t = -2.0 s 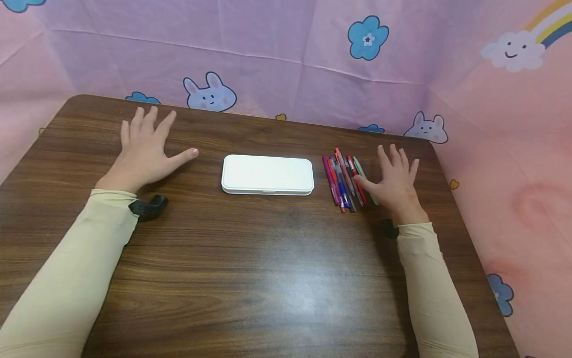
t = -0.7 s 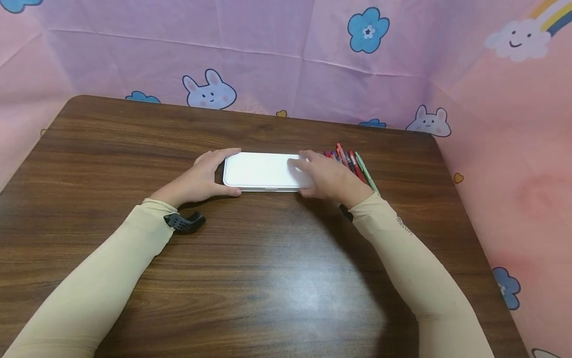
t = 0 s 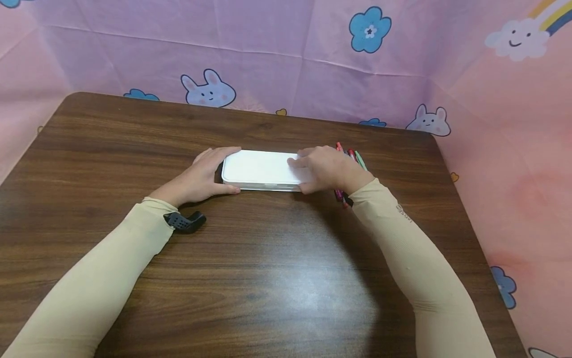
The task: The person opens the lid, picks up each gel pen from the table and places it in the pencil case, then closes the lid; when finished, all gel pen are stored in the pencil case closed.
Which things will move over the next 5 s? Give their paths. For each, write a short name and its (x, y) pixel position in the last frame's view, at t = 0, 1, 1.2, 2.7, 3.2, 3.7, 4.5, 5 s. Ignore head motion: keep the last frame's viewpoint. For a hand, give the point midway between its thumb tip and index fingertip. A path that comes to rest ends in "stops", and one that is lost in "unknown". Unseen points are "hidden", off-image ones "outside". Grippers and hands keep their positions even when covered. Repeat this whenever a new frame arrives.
white pencil case: (266, 170) (270, 169) (271, 161) stops
mint green gel pen: (361, 162) (361, 162) (361, 162) (361, 162) (361, 162) (367, 176) (372, 176) (342, 157)
right hand: (285, 175) (300, 149) (306, 132) (363, 173) (368, 183) (365, 187) (379, 188) (354, 164)

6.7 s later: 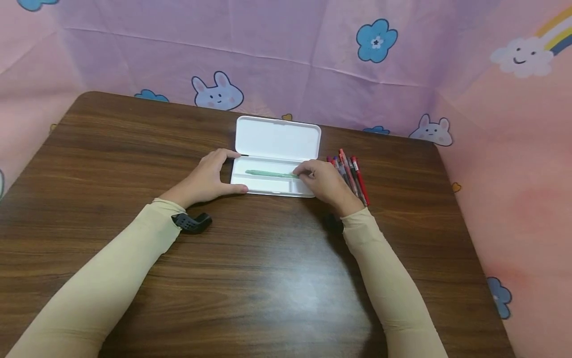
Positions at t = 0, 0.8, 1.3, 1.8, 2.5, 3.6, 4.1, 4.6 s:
red gel pen: (361, 181) (361, 181) (361, 181) (361, 181) (361, 181) (369, 173) (330, 159) (276, 168)
right hand: (288, 175) (287, 175) (287, 176) (294, 172) (359, 194) (375, 188) (344, 170) (291, 171)

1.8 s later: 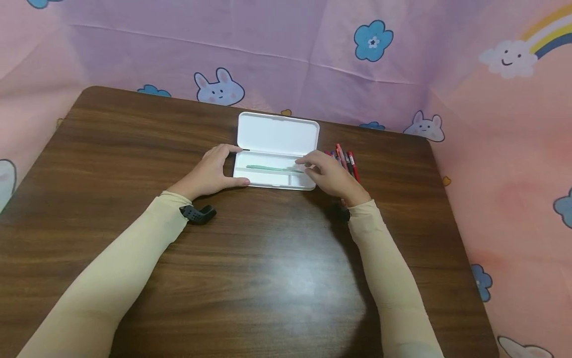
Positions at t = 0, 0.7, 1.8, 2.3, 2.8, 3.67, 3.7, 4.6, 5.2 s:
red gel pen: (354, 167) (354, 167) (365, 167) (329, 154) (277, 162) stops
right hand: (294, 167) (355, 188) (370, 183) (341, 165) (291, 166) (300, 166) (303, 165) (349, 188) (356, 189)

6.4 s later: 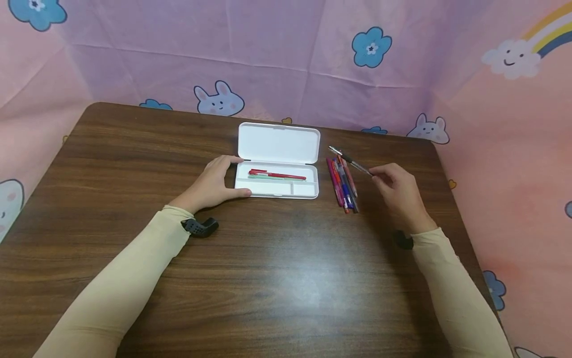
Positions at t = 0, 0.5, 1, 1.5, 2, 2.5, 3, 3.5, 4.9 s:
clear gel pen with black grip: (353, 163) (295, 158) (274, 171) (271, 177) stops
coral pink gel pen: (349, 176) (349, 176) (349, 176) (349, 176) (349, 176) (349, 176) (349, 172) (349, 167) (303, 156)
right hand: (362, 176) (314, 167) (291, 172) (288, 177) (294, 172) (344, 164) (342, 176) (349, 181) (322, 159)

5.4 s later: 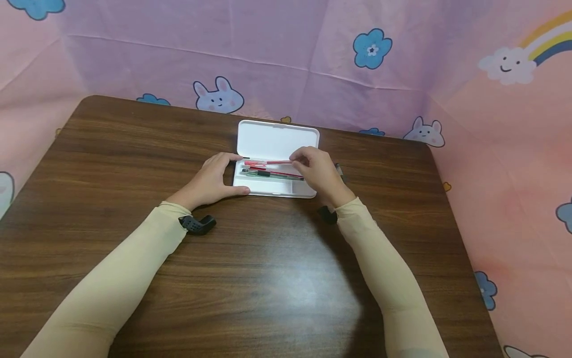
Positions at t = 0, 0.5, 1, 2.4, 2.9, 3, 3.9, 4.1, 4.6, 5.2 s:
dark gray gel pen: hidden hidden hidden (351, 181) (353, 182) (353, 182) (330, 162) (311, 153) (271, 157) (271, 169)
right hand: (283, 162) (279, 169) (312, 164) (356, 192) (359, 195) (359, 195) (337, 171) (320, 164) (283, 163) (282, 170)

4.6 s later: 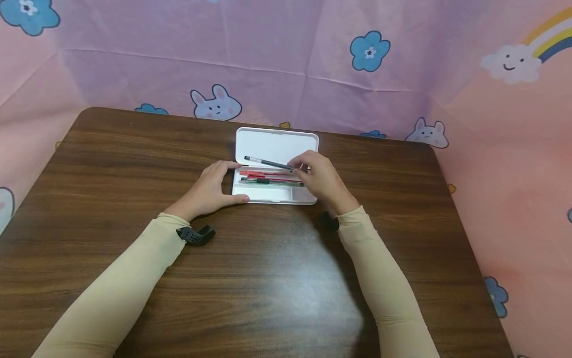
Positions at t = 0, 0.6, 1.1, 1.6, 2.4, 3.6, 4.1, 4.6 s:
dark gray gel pen: (270, 163) (270, 175) stops
right hand: (283, 169) (281, 176) (282, 175) (285, 171) (299, 160) (337, 198) (341, 201) (351, 201)

